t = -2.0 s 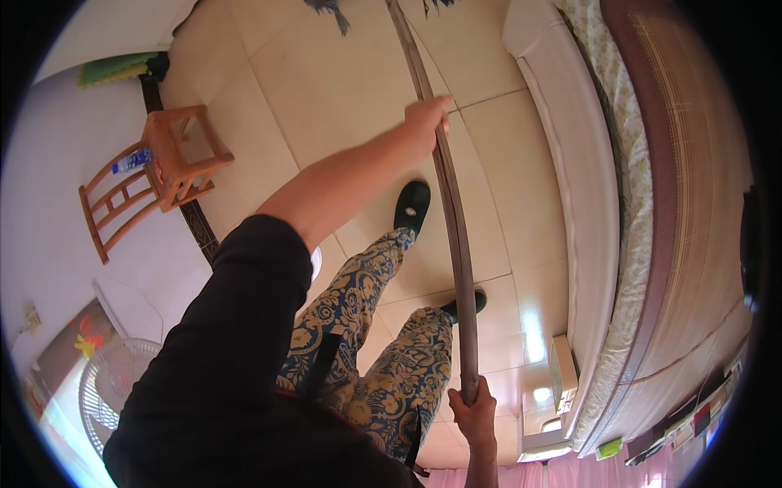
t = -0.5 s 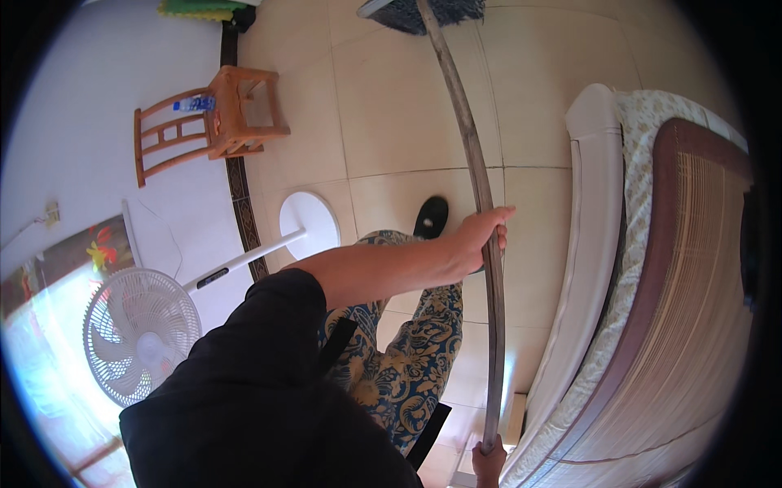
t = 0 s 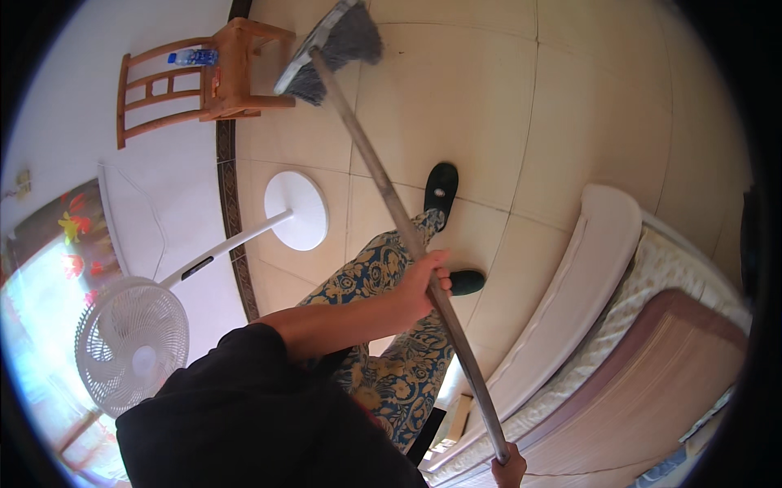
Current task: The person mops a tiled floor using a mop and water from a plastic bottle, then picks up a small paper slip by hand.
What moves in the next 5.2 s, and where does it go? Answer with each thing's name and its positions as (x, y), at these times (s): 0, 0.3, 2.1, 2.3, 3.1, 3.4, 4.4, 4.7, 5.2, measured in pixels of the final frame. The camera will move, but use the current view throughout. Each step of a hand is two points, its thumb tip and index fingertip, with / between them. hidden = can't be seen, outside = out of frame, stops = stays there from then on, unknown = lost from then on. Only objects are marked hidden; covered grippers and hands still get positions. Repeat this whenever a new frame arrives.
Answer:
wooden-handled mop with gray string head: (397, 213) (351, 148) (633, 82) (123, 112) (43, 200) (33, 226) (26, 226) stops
left hand: (448, 251)/(440, 264) (379, 146)/(376, 163) unknown
right hand: (495, 459)/(505, 444) (537, 419)/(560, 381) unknown

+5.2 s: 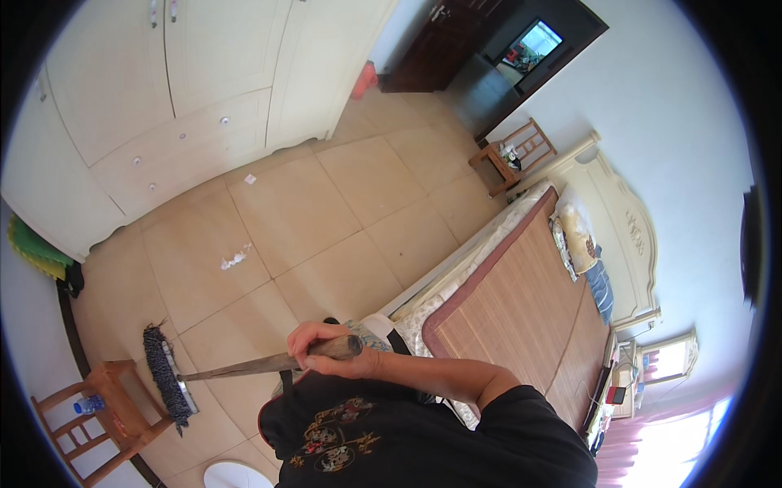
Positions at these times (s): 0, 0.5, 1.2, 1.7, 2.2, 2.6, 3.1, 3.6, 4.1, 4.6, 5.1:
wooden-handled mop with gray string head: (247, 368) (245, 369) (225, 375) (233, 376) (267, 356) (286, 351) (304, 351) (275, 384) (191, 366) (182, 356) (199, 355)
left hand: (280, 423)/(280, 424) (285, 425)/(285, 425) (300, 433)/(299, 433) (306, 443)/(304, 442) (294, 457)/(291, 456) (284, 466)/(281, 466) (256, 477)/(250, 474) (287, 401)/(280, 383) (194, 350)/(188, 356) (170, 343)/(162, 346) (207, 345)/(195, 350)
right hand: (311, 364)/(305, 356) (313, 365)/(305, 356) (318, 366)/(309, 359) (319, 371)/(309, 363) (310, 357)/(304, 348) (311, 358)/(305, 349) (333, 372)/(327, 361) (344, 418)/(330, 393) (439, 408)/(434, 406) (438, 456)/(433, 458) (440, 473)/(430, 471)

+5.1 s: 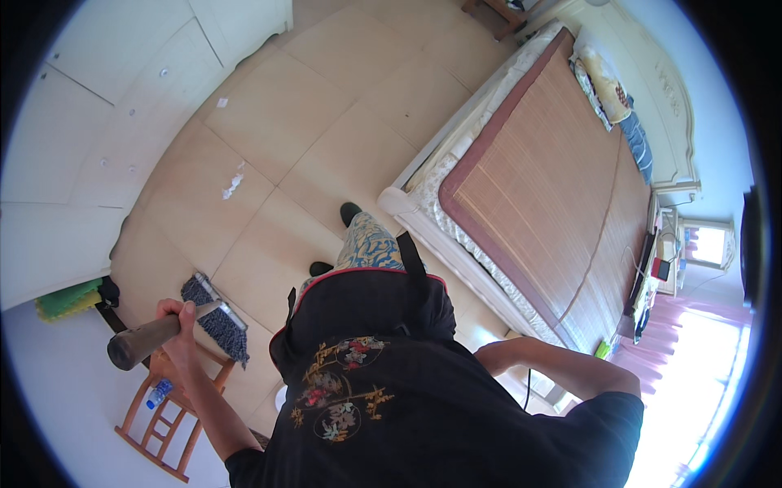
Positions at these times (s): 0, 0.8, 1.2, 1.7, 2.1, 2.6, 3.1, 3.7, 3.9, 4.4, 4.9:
wooden-handled mop with gray string head: (186, 317) (223, 310) (163, 361) (204, 262) (220, 128) (206, 65) (93, 178) (91, 285) (102, 274) (158, 164) (212, 96)
left hand: (188, 304)/(182, 314) (267, 299)/(247, 295) (233, 323)/(232, 313) (231, 249)/(237, 251) (268, 106)/(270, 112) (272, 15)/(273, 22) (125, 127)/(127, 132) (105, 276)/(108, 278) (119, 258)/(122, 260) (194, 153)/(198, 158) (247, 74)/(250, 80)
right hand: (468, 382)/(461, 376) (356, 322)/(315, 266) (258, 373)/(213, 356) (237, 176)/(214, 175) outside unknown

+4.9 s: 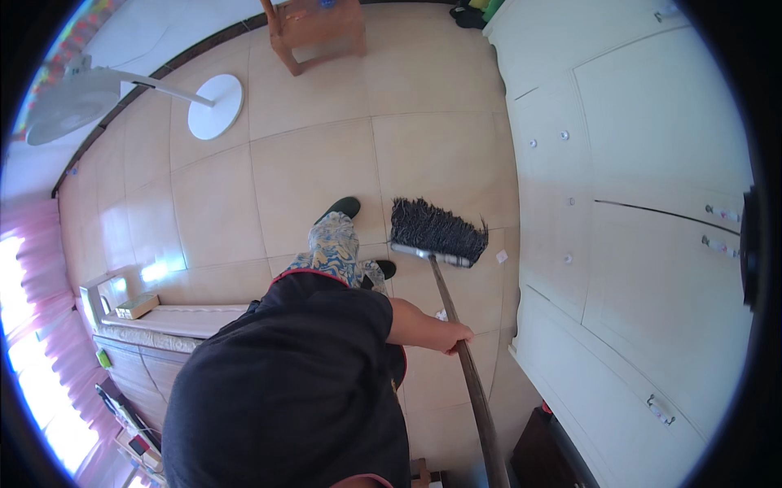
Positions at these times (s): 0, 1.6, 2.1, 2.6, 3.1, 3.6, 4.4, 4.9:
wooden-handled mop with gray string head: (458, 335) (424, 357) (375, 293) (233, 194) (200, 262) (250, 287) (158, 227) (120, 187)
left hand: (471, 340)/(465, 337) (450, 347)/(446, 344) (411, 305)/(405, 301) (293, 185)/(291, 188) (245, 237)/(245, 241) (308, 264)/(305, 267) (196, 206)/(196, 210) (151, 164)/(150, 168)
right hand: outside outside outside (181, 401)/(188, 359) (214, 397)/(197, 363) (296, 481)/(306, 459) (147, 293)/(145, 264) (90, 203)/(87, 186)

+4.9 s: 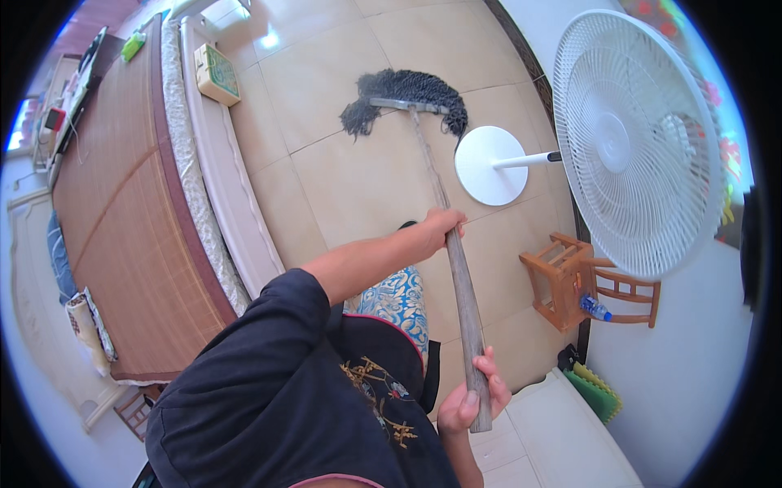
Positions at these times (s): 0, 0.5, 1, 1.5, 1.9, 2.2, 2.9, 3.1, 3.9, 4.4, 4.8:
wooden-handled mop with gray string head: (448, 222) (465, 96) outside outside outside outside outside outside outside outside outside
left hand: (462, 214)/(459, 219) (476, 115)/(473, 117) (468, 33)/(463, 33) outside outside outside outside outside outside outside outside
right hand: (470, 398)/(496, 376) (516, 201)/(537, 185) outside outside outside unknown

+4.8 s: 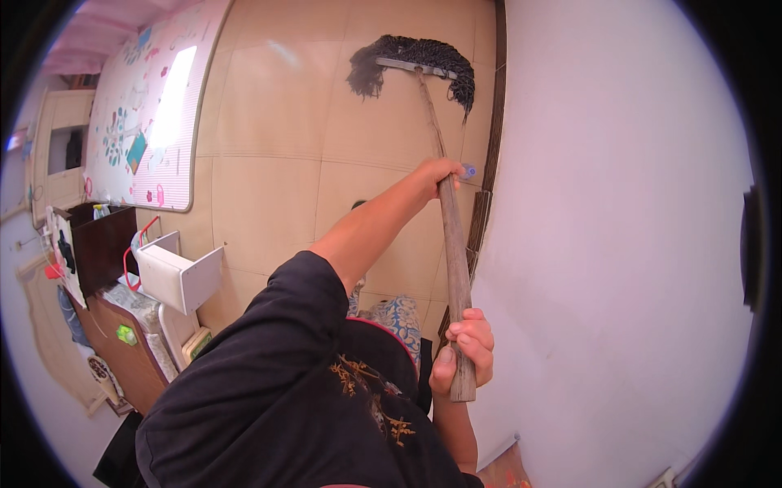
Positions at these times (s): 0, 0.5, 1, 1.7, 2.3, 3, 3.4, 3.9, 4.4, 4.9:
wooden-handled mop with gray string head: (444, 176) (477, 56) (516, 4) outside outside hidden outside outside (196, 16) outside
left hand: (461, 172)/(455, 173) (489, 77)/(483, 78) (519, 32)/(514, 32) outside/(511, 1) outside outside outside (216, 21)/(221, 22) (237, 71)/(247, 67) outside
right hand: (448, 354)/(465, 342) (542, 143)/(553, 126) (619, 53)/(624, 40) unknown

